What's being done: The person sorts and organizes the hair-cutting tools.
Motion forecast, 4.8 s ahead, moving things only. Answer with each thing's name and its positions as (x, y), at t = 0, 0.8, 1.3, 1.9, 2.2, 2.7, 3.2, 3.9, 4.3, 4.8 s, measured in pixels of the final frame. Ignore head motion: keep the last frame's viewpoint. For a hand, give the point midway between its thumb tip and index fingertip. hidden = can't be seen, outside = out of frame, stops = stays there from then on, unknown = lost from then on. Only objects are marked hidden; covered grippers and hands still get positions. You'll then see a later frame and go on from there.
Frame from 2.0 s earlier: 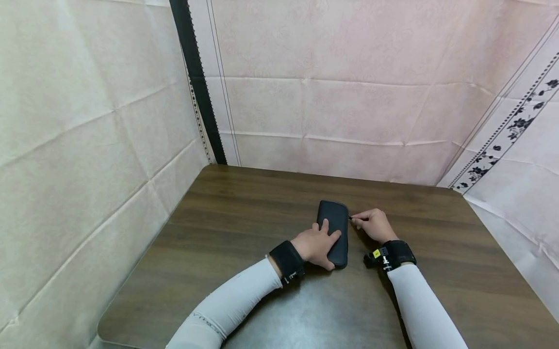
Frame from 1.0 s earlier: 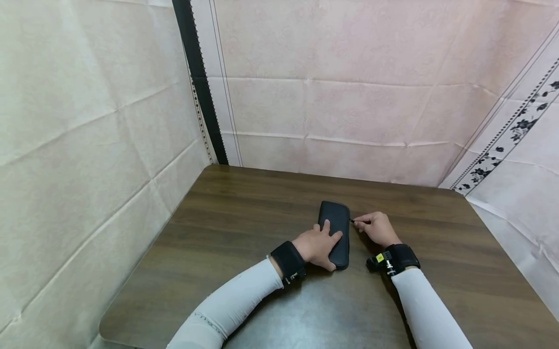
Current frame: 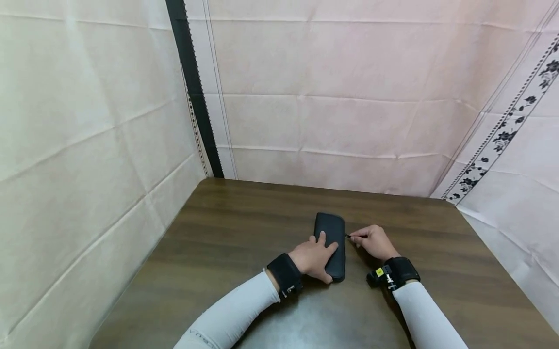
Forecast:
right hand: (349, 237) (349, 239) (349, 241) (349, 242) (350, 243) (350, 244) (350, 246) stops

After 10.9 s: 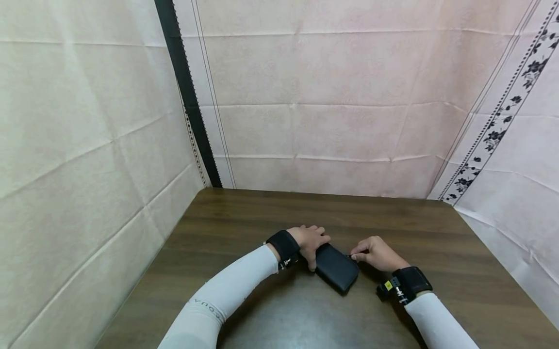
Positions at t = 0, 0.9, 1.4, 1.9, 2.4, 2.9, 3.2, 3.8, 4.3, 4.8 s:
right hand: (348, 257) (351, 260) (352, 262) (353, 263) (355, 264) (355, 267) (356, 267) (356, 268) (358, 267) (354, 253)

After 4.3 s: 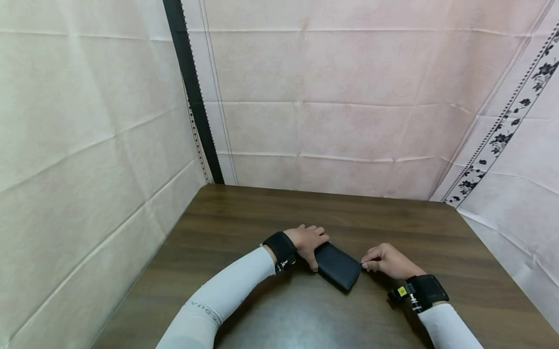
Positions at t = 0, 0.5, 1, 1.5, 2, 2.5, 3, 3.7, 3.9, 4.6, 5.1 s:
right hand: (359, 267) (356, 253) (352, 243) (352, 243) (353, 244) (354, 245) (355, 247) (357, 250) stops

